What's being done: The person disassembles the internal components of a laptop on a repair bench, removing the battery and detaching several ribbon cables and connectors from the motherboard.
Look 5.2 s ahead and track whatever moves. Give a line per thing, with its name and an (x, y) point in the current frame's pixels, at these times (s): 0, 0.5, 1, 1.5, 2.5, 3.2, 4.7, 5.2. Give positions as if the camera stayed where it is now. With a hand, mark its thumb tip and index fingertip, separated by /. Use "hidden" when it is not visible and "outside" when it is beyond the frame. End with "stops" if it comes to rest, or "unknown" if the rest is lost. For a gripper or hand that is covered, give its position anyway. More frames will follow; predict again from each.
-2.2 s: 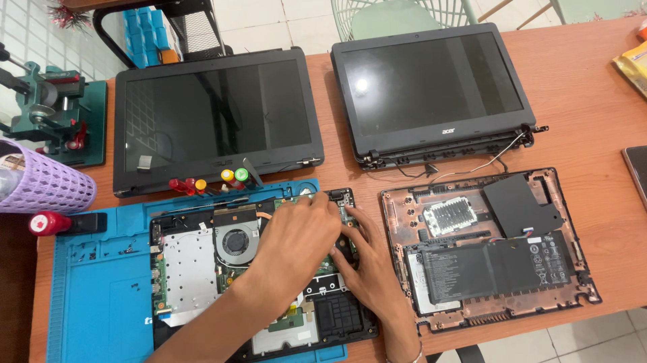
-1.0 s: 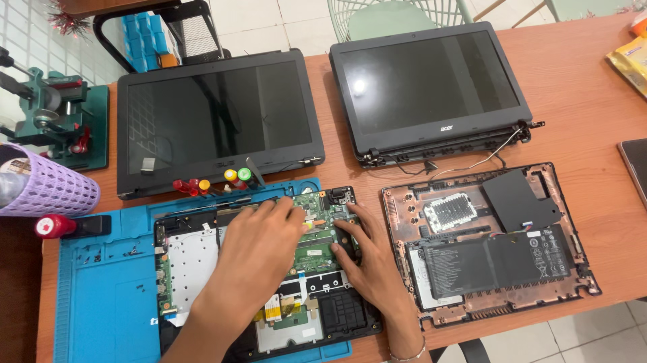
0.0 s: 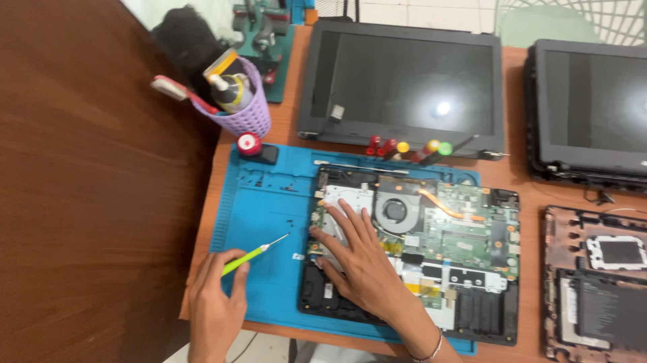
lime-green precision screwdriver: (248, 257) (243, 253) (245, 251) (332, 233) (478, 194) (497, 189) hidden hidden
left hand: (245, 265)/(239, 255) (243, 261)/(238, 254) (243, 259)/(237, 248) (332, 237)/(327, 228) (476, 197)/(468, 193) (488, 194)/(489, 186) (488, 209)/(518, 183) (480, 209)/(503, 187)
right hand: (318, 261)/(313, 230) (288, 260)/(283, 230) (310, 258)/(308, 219) (410, 255)/(420, 218) (482, 240)/(491, 220) stops

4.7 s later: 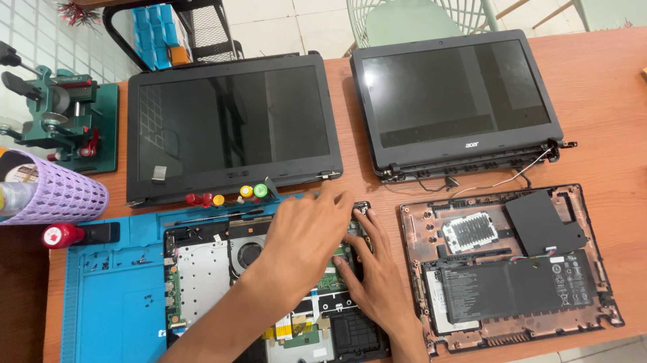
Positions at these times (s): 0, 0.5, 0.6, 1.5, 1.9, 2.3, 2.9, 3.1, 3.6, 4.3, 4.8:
left hand: (320, 240)/(335, 209) (318, 238)/(331, 212) (322, 238)/(339, 206) (318, 238)/(331, 208) (310, 237)/(321, 210) (312, 238)/(317, 215) (316, 231)/(327, 213) (314, 230)/(322, 210) (310, 228)/(315, 204) (312, 239)/(326, 209) (305, 238)/(320, 210)

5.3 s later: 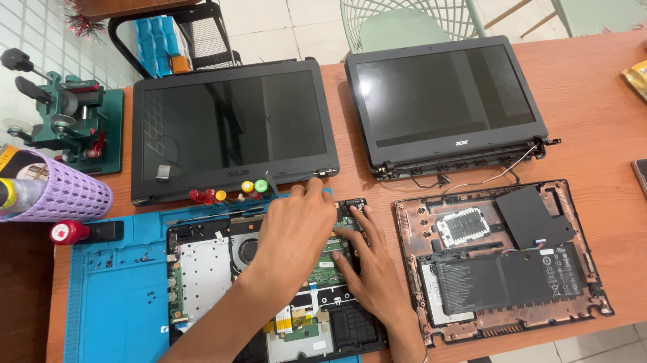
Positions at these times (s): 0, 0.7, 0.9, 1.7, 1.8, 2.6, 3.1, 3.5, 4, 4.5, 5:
lime-green precision screwdriver: hidden hidden hidden (293, 234) (274, 241) (94, 358) outside outside (137, 329) (209, 275) (209, 262)
left hand: (307, 224)/(314, 203) (310, 226)/(317, 203) (310, 232)/(319, 205) (291, 238)/(282, 233) (272, 249)/(266, 238) outside/(85, 357) outside/(89, 361) outside (133, 335)/(132, 325) (214, 281)/(205, 290) (207, 271)/(222, 265)
right hand: (335, 256)/(337, 233) (334, 257)/(337, 234) (336, 257)/(337, 234) (333, 258)/(336, 235) (330, 261)/(332, 237) (172, 340)/(157, 306) (147, 355)/(135, 323) (152, 352)/(140, 319) (226, 317)/(215, 280) (322, 266)/(326, 237) (333, 251)/(335, 236)

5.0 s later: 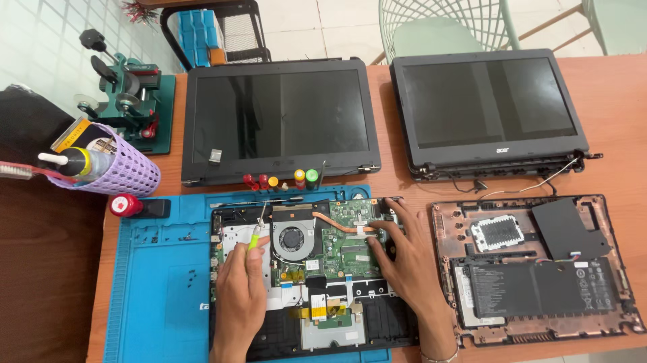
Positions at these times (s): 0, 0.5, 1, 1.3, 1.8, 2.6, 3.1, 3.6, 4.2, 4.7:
lime-green precision screwdriver: (254, 241) (255, 244) (248, 239) (245, 238) (246, 238) (243, 245) stops
left hand: (253, 249)/(264, 245) (255, 252)/(267, 245) (248, 246)/(267, 247) (242, 245)/(257, 263) (242, 245)/(259, 263) (239, 252)/(259, 270) stops
right hand: (371, 241)/(375, 226) (365, 237)/(368, 216) (359, 238)/(362, 219) (358, 239)/(362, 220) (359, 240)/(361, 220) (317, 263)/(316, 237) (308, 267)/(313, 233) (309, 269)/(312, 234) stops

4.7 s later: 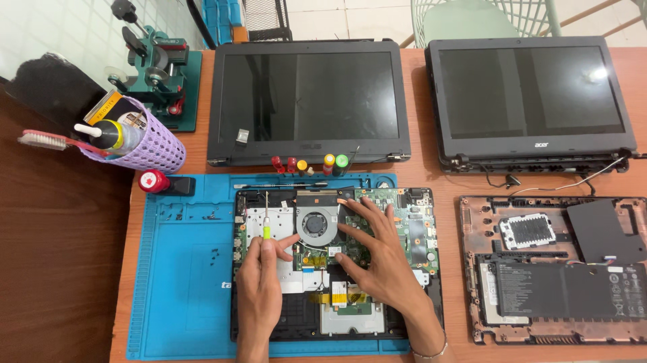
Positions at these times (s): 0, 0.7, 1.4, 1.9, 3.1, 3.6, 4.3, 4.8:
lime-green precision screwdriver: (267, 233) (263, 264) (293, 264) (298, 264) hidden hidden hidden hidden
left hand: (264, 240)/(283, 258) (267, 264)/(263, 255) (302, 264)/(294, 263) (306, 265)/(298, 264) (318, 264)/(324, 256) (318, 265)/(326, 258) (327, 269)/(337, 245) (329, 262)/(338, 239)
right hand: (336, 258)/(336, 227) (326, 274)/(326, 261) (343, 261)/(343, 250) (343, 260)/(343, 249) stops

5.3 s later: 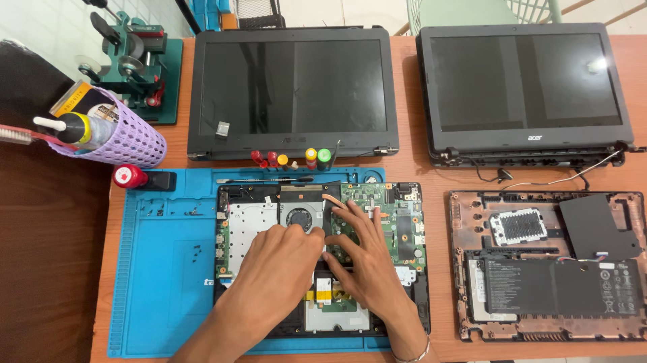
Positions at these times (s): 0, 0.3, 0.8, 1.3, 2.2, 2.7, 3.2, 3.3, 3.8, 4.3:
lime-green precision screwdriver: hidden hidden hidden hidden (300, 252) (348, 194) (368, 166) (366, 162) stops
left hand: (307, 260)/(316, 239) (308, 256)/(309, 244) (301, 255)/(304, 247) (303, 255)/(304, 245) (297, 259)/(292, 252) (358, 203)/(350, 185) (383, 157)/(378, 144) (380, 152)/(376, 140) (383, 144)/(377, 131) (381, 147)/(374, 140)
right hand: (326, 256)/(326, 245) (326, 257)/(326, 244) (326, 256)/(327, 246) (326, 258)/(326, 247) (332, 258)/(332, 241) (377, 227)/(382, 206) (379, 201)/(392, 169) stops

